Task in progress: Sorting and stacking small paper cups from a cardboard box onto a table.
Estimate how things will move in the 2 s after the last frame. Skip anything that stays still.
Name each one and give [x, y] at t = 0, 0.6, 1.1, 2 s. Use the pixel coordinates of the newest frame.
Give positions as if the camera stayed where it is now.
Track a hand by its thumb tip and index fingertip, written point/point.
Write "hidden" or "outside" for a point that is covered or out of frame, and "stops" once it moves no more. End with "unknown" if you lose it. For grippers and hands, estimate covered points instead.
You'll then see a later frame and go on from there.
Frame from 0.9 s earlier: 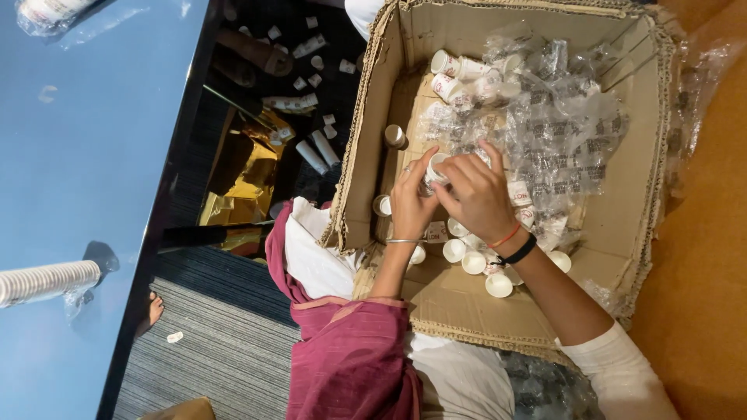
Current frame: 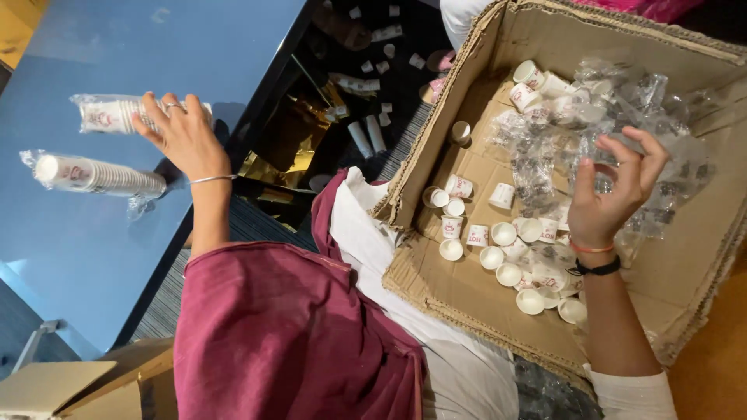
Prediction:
plastic-wrapped stack of paper cups: [134, 114] [172, 129] stops
bunch of crumpled clear plastic wrappers: [619, 146] [619, 146] [660, 170] [672, 164]
left hand: [197, 113]/[195, 111] [245, 113]/[241, 75] [531, 322]/[532, 283] [558, 277]/[571, 240]
right hand: [589, 164]/[597, 146] [688, 160]/[720, 128] [533, 213]/[535, 172] [602, 196]/[642, 142]

